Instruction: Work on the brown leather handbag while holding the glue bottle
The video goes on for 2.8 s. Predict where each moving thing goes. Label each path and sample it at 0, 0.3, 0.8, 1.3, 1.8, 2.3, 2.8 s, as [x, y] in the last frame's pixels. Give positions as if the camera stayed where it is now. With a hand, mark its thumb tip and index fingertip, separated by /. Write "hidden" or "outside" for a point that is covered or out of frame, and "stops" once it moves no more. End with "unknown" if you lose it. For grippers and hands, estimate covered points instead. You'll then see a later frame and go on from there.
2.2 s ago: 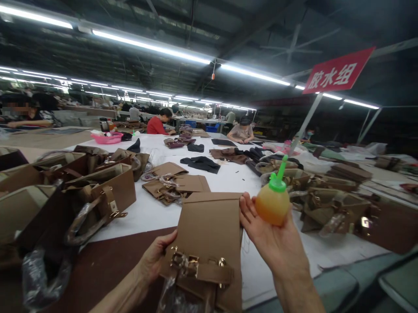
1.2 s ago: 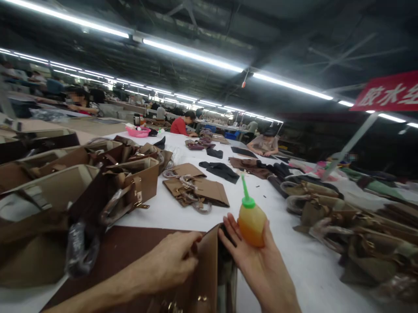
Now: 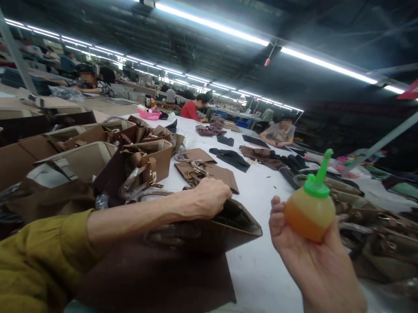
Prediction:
brown leather handbag: [206, 230] [208, 234] [205, 241] [206, 228] [198, 233] [204, 239] [203, 237]
glue bottle with green nozzle: [310, 211] [290, 205] [282, 199] [279, 198] [278, 200] [275, 201] [273, 213]
left hand: [216, 201]/[223, 203] [214, 203]/[222, 205] [233, 230]/[247, 237] [174, 246]/[175, 253] [168, 229]/[166, 239] [202, 231]/[197, 224] [186, 207]/[180, 213]
right hand: [322, 211]/[287, 198] [305, 204]/[275, 193] [300, 197]/[270, 190] [294, 196]/[270, 189] [292, 199]/[269, 190] [289, 195]/[270, 188] [286, 200]/[263, 195]

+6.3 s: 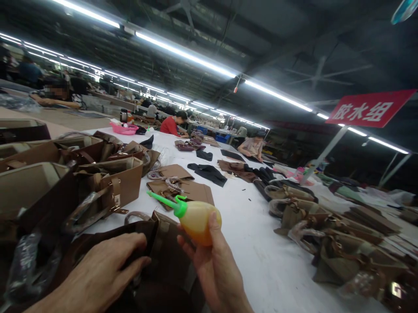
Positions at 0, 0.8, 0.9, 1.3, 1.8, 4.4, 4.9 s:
brown leather handbag: [153, 265] [153, 281] [153, 278] [153, 283] [164, 288] [160, 281] [157, 277]
glue bottle with green nozzle: [199, 222] [198, 226] [199, 227] [203, 227] [220, 226] hidden hidden
left hand: [146, 256]/[142, 254] [151, 254]/[144, 228] [149, 251]/[143, 229] [158, 242]/[150, 240] [155, 237]/[160, 237] [182, 247]/[187, 245] [182, 255]/[185, 248]
right hand: [215, 212]/[196, 208] [214, 215]/[196, 214] [214, 215]/[196, 214] [215, 216]/[201, 212] [231, 216]/[213, 212] unknown

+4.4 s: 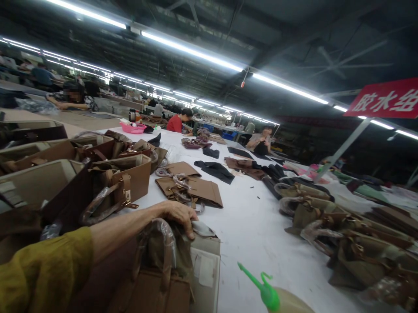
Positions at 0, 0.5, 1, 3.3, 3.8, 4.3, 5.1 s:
brown leather handbag: [170, 274] [167, 270] hidden hidden [155, 301] [154, 301] [153, 303]
glue bottle with green nozzle: hidden hidden [279, 220] hidden hidden [275, 269] hidden

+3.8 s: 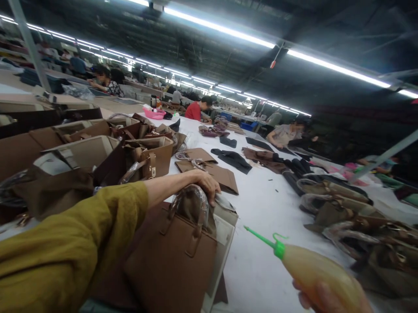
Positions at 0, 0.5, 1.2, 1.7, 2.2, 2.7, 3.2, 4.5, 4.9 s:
brown leather handbag: [180, 256] [178, 257] [178, 258] [178, 259] [178, 258] [180, 259] [181, 259] [184, 258] [188, 248]
glue bottle with green nozzle: hidden [297, 255] hidden hidden [289, 261] [289, 267] [285, 271] hidden [288, 300]

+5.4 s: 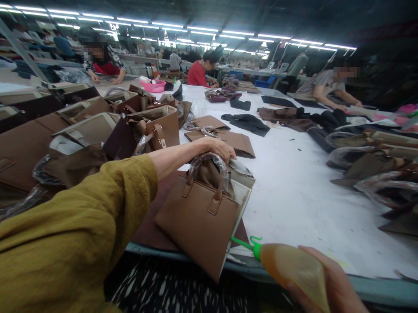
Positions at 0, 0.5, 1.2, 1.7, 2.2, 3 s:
brown leather handbag: [210, 195] [213, 180] [202, 189] [192, 210] [191, 217] [188, 213]
glue bottle with green nozzle: hidden hidden [270, 216] [262, 217] [260, 229] [261, 224]

